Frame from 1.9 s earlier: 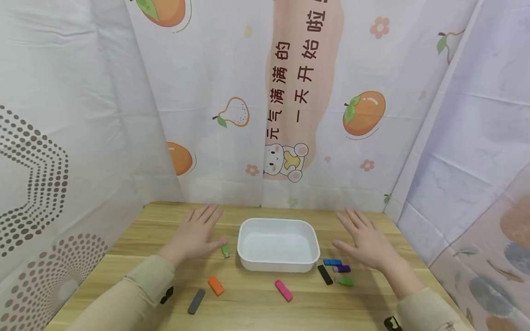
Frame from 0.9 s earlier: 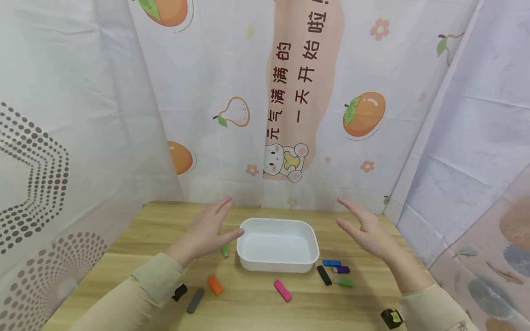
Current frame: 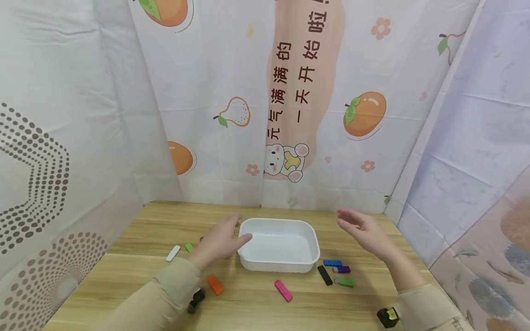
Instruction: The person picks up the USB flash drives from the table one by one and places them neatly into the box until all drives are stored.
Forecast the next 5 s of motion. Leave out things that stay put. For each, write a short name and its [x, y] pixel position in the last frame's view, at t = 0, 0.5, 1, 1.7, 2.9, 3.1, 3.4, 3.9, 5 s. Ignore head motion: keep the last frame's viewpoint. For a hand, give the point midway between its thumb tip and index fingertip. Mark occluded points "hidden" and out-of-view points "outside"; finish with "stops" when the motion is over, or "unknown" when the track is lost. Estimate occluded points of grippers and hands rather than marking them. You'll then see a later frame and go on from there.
left hand: [244, 226] [240, 228] [240, 236] [238, 242] [236, 245] stops
right hand: [340, 218] [337, 228] [335, 235] [335, 244] [336, 254] [335, 257] [336, 260] stops

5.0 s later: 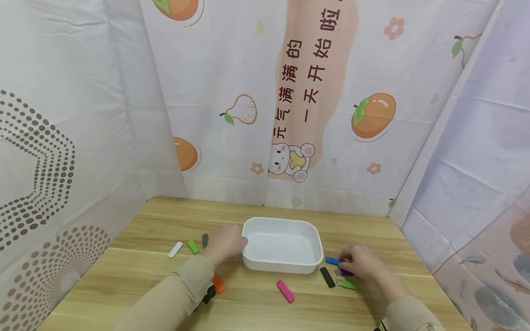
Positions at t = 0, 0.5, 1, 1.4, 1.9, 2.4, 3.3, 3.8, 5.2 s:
blue USB flash drive: [334, 261] [334, 260] [335, 257] [336, 248] [334, 239] [332, 236] [331, 225] [325, 221] [309, 223]
right hand: [339, 266] [340, 267] [341, 264] [341, 257] [338, 250] [337, 245] [335, 235] [329, 232] [314, 234]

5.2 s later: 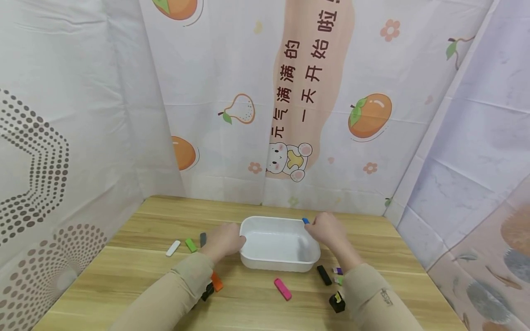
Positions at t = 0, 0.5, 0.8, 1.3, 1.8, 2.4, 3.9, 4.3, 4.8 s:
blue USB flash drive: [306, 222] [300, 224] [299, 224] [296, 227] hidden hidden [298, 245] [298, 245] [297, 241]
right hand: [311, 232] [305, 232] [304, 232] [303, 233] [302, 234] [299, 237] [300, 242] [300, 243] [298, 234]

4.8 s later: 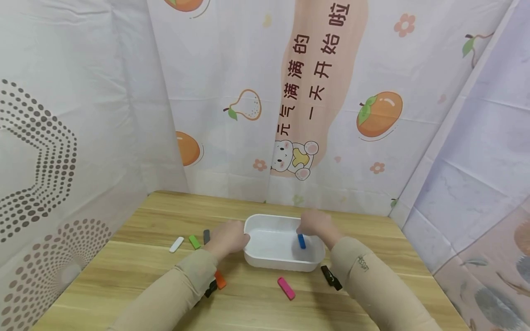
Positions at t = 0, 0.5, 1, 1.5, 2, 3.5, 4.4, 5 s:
right hand: [302, 233] [314, 218] [329, 208] [334, 207] [341, 215] [357, 246] [354, 263] [353, 272]

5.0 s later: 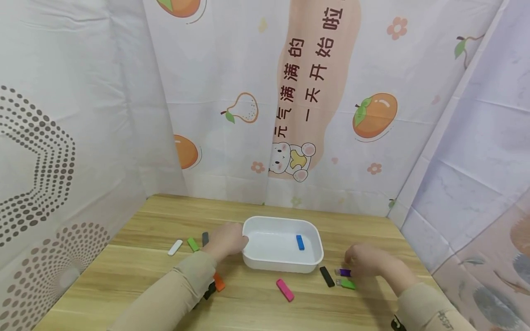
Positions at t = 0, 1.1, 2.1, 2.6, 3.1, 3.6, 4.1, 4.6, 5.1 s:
purple USB flash drive: [344, 272] [343, 273] [344, 269] [344, 259] [343, 251] [341, 246] [342, 243] [336, 241] [329, 238]
right hand: [351, 272] [349, 279] [350, 275] [349, 266] [347, 260] [345, 254] [346, 251] [340, 250] [334, 247]

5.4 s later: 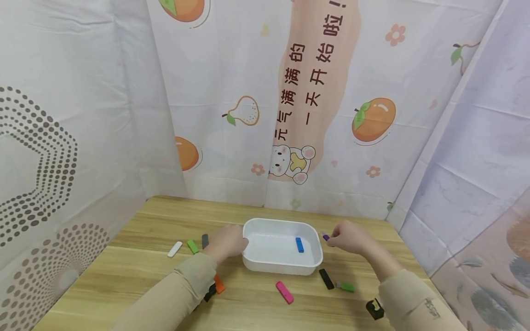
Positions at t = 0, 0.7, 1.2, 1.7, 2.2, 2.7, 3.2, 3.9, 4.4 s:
purple USB flash drive: [325, 237] [317, 233] [312, 232] [306, 233] [306, 235] [304, 236] [302, 239] [300, 242] [299, 243]
right hand: [330, 246] [322, 243] [316, 240] [307, 239] [305, 239] [303, 239] [302, 242] stops

